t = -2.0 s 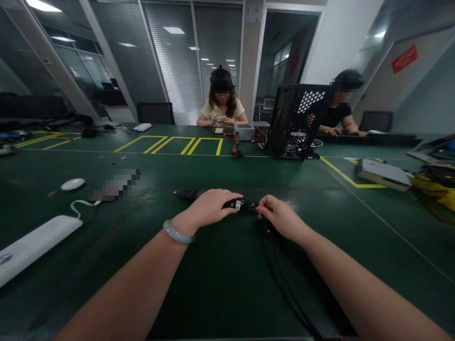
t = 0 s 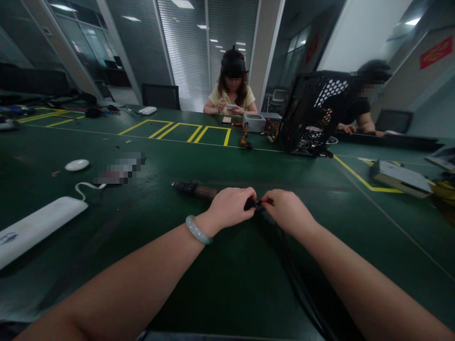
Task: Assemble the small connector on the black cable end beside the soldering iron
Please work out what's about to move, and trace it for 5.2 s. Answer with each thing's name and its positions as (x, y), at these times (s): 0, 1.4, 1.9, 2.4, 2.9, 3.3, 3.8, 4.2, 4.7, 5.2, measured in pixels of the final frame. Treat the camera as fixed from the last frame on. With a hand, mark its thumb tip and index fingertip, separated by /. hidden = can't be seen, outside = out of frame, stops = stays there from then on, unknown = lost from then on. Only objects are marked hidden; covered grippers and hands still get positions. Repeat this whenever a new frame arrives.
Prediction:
right hand: (266, 204)/(263, 206) (262, 212)/(263, 213) stops

